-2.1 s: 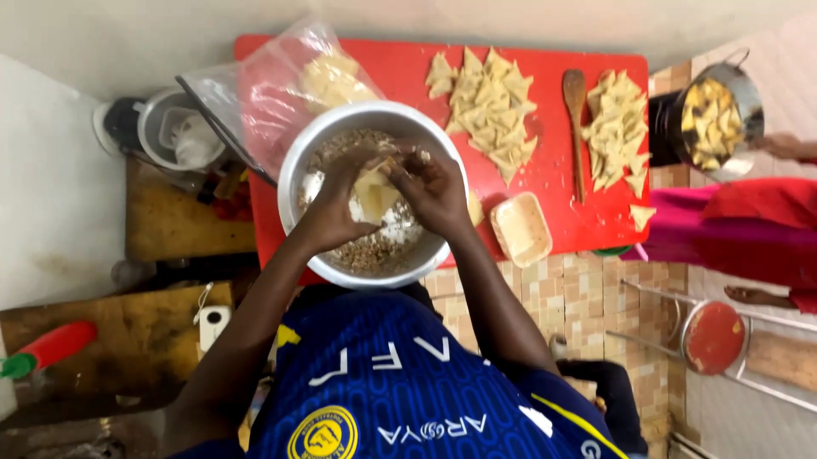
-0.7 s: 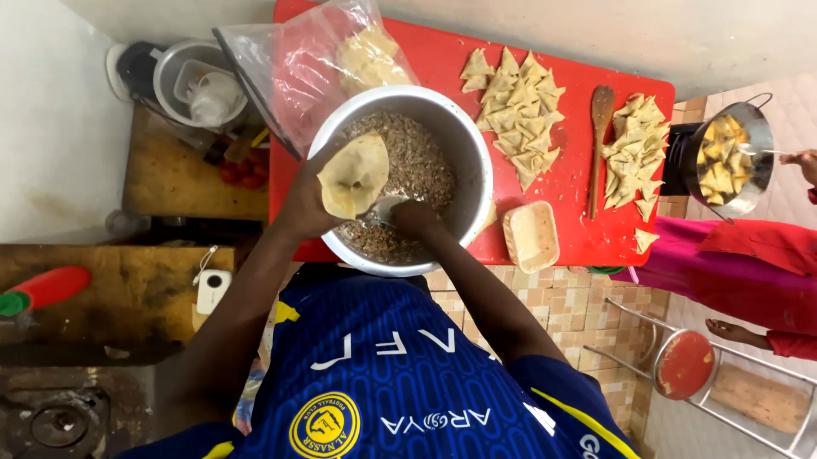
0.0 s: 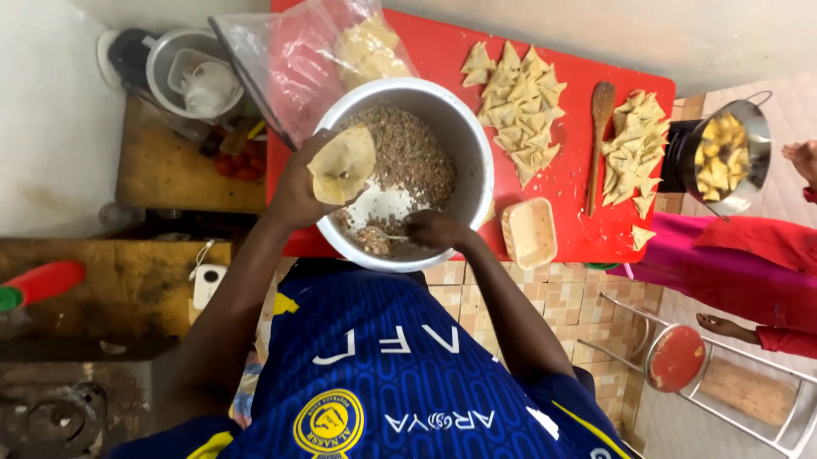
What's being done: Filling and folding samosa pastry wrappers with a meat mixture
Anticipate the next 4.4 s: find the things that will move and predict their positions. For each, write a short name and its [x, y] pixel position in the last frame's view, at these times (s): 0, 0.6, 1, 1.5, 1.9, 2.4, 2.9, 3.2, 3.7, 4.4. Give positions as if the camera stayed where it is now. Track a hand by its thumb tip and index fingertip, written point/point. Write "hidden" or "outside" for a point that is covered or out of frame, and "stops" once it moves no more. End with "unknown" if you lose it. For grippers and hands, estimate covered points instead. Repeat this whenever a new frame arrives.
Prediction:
samosa pastry wrapper: [342, 166] [382, 174] [370, 179] [370, 177] [389, 188] [390, 177] [398, 189] [402, 186] [416, 196] [447, 199]
metal spoon: [386, 237] [424, 158] [398, 208] [435, 175] [422, 197] [386, 183] [349, 168] stops
left hand: [349, 196]/[334, 142] [385, 204]/[382, 149] [370, 212]/[362, 146] [373, 210]/[365, 143] [388, 227]/[391, 164] [409, 219]/[399, 191] [402, 211]/[409, 202] [410, 219]/[415, 208] [429, 217]/[433, 208] [462, 204]/[463, 190]
right hand: [411, 237]/[407, 237] [437, 189]/[440, 182] [397, 224]/[403, 220] [456, 202]/[454, 195] [421, 190]/[426, 195] [428, 201]/[424, 209] [409, 219]/[393, 184] [428, 220]/[420, 181] [433, 202]/[463, 175] [472, 212]/[492, 197]

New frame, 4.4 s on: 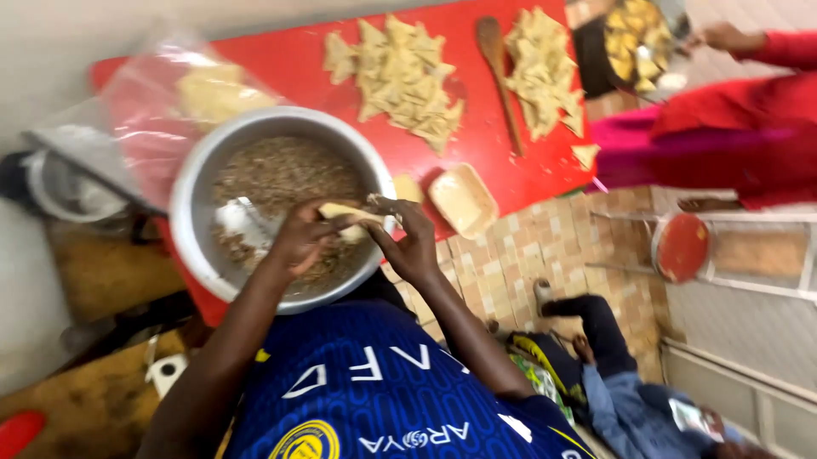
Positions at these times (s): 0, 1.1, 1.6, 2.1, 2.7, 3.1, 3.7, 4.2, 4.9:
samosa pastry wrapper: [347, 217] [370, 224] [340, 198] [406, 195] [473, 136] stops
samosa pastry wrapper: [407, 190] [407, 190] [407, 190] [407, 190] [407, 190] [399, 195] [384, 193] [356, 201] [239, 218]
left hand: [353, 221]/[353, 204] [377, 237]/[373, 204] [332, 195]/[333, 177] [395, 183]/[407, 180] [475, 113]/[445, 113] [383, 113]/[374, 107] [386, 201]/[386, 167] [342, 210]/[329, 185] [266, 264]/[250, 210]
right hand: [366, 226]/[377, 203] [461, 214]/[483, 210] [338, 243]/[355, 240] [398, 204]/[431, 183] [447, 211]/[450, 198] [398, 228]/[400, 208] [427, 175]/[431, 162] [367, 194]/[377, 173] [285, 194]/[284, 185]

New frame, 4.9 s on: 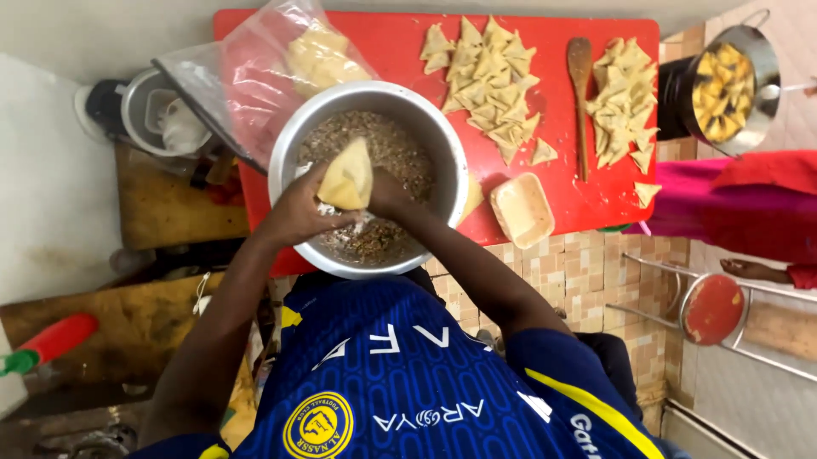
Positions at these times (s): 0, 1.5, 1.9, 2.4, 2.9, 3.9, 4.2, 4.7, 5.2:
samosa pastry wrapper: [347, 176] [279, 174] [342, 174] [353, 198] [376, 191] [401, 213] [456, 193] [474, 170] [435, 191]
metal spoon: hidden [389, 218] [388, 168] [392, 212] [406, 198] hidden hidden hidden hidden
left hand: [356, 225]/[351, 172] [297, 200]/[269, 155] [350, 202]/[334, 152] [365, 230]/[343, 177] [396, 227]/[385, 195] [427, 246]/[439, 197] [451, 195]/[461, 172] [468, 175]/[467, 160] [436, 202]/[446, 173]
right hand: [371, 166]/[370, 158] [392, 224]/[390, 220] [403, 184]/[396, 175] [385, 201]/[393, 199] [412, 218]/[418, 232] [413, 219]/[412, 210] [458, 207]/[474, 187] [505, 242]/[513, 230] [521, 212]/[553, 207]

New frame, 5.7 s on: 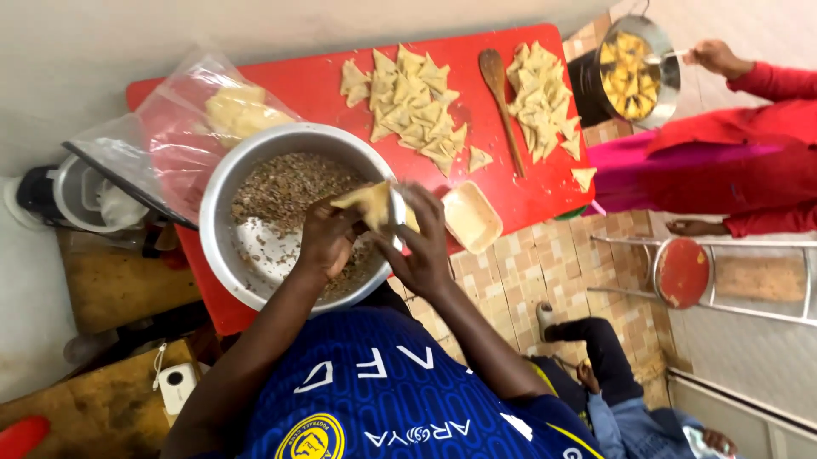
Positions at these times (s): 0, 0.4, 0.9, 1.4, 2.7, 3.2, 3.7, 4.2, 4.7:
samosa pastry wrapper: [368, 204] [418, 205] [453, 128] hidden hidden hidden hidden hidden hidden
samosa pastry wrapper: [417, 209] [417, 209] [417, 209] [413, 209] [318, 238] [256, 246] [255, 232] [290, 225] [292, 243]
metal spoon: hidden hidden hidden [347, 230] hidden [333, 241] [336, 245] [330, 190] hidden
left hand: [369, 202]/[371, 190] [421, 227]/[419, 214] [451, 153]/[452, 139] [357, 141]/[350, 132] [335, 283]/[322, 211] [274, 280]/[256, 220] [271, 272]/[254, 209] [303, 258]/[283, 193] [311, 278]/[302, 213]
right hand: [368, 238]/[385, 228] [420, 232]/[440, 205] [415, 235]/[417, 217] [432, 204]/[426, 198] [320, 197]/[322, 188] [344, 241]/[345, 238] [361, 237]/[361, 232] [353, 219]/[349, 210] [300, 222]/[316, 200]

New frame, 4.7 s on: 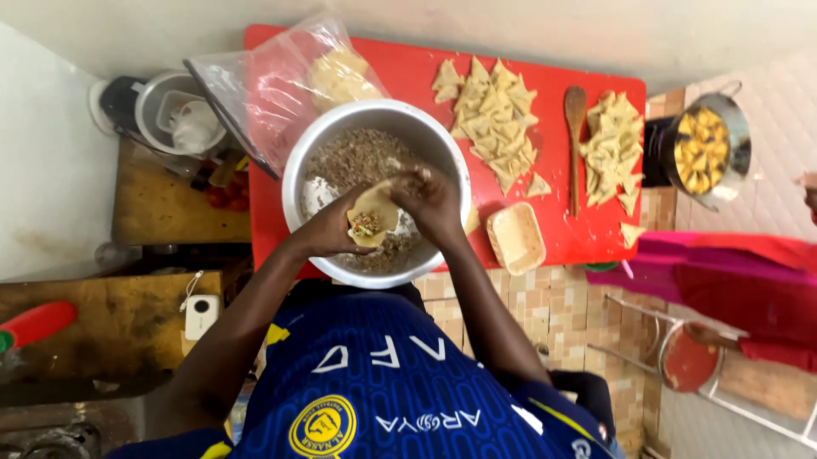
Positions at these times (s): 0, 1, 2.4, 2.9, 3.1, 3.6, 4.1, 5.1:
samosa pastry wrapper: [371, 214] [394, 208] [423, 217] [475, 217] [470, 206] [475, 190] [474, 225] [535, 192]
left hand: [371, 253]/[379, 190] [410, 236]/[413, 224] [427, 238]/[437, 225] [465, 216]/[467, 207] [467, 213]/[471, 199] [479, 207]/[479, 189] [467, 237]/[475, 207] [538, 205]/[523, 198]
right hand: [383, 197]/[403, 181] [415, 211]/[429, 202] [435, 231]/[441, 217] [491, 232]/[508, 218] [511, 260]/[517, 249] [496, 265]/[508, 259] [496, 246]/[520, 223] [538, 249]/[551, 246]

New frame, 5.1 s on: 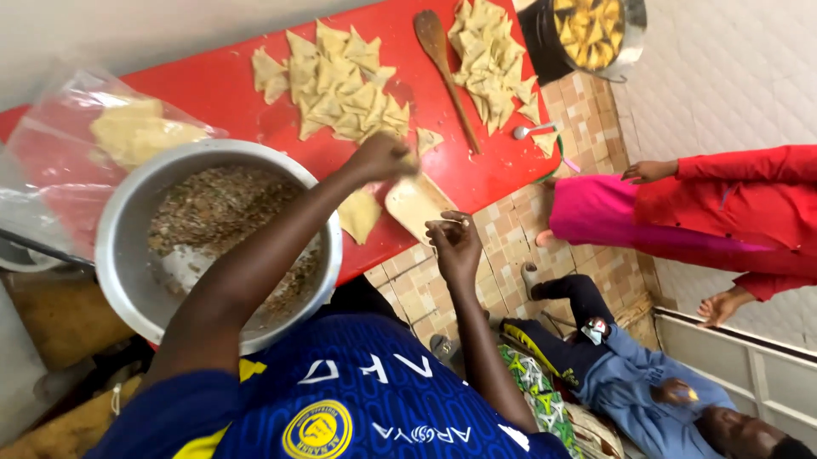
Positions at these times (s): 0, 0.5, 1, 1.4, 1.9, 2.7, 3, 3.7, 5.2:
samosa pastry wrapper: [408, 161] [404, 140] stops
samosa pastry wrapper: [359, 214] [359, 214] [348, 190] [293, 232] [235, 256] [147, 302] [88, 310] [109, 312] [192, 270]
metal spoon: hidden hidden hidden hidden hidden [281, 253] [259, 236] [294, 278] [244, 294]
left hand: [418, 172]/[401, 171] [405, 149]/[407, 138] [302, 200]/[308, 184] [295, 248]/[296, 206] [245, 255]/[227, 238] [183, 329]/[150, 273] [148, 331]/[101, 278] [159, 327]/[111, 281] [240, 289]/[224, 263]
right hand: [426, 226]/[440, 216] [352, 241]/[354, 219] [367, 191]/[361, 174] [324, 210]/[327, 188] [252, 243]/[258, 213] [290, 262]/[288, 255] [280, 238]/[270, 234] [301, 264]/[302, 259] [197, 280]/[193, 291]

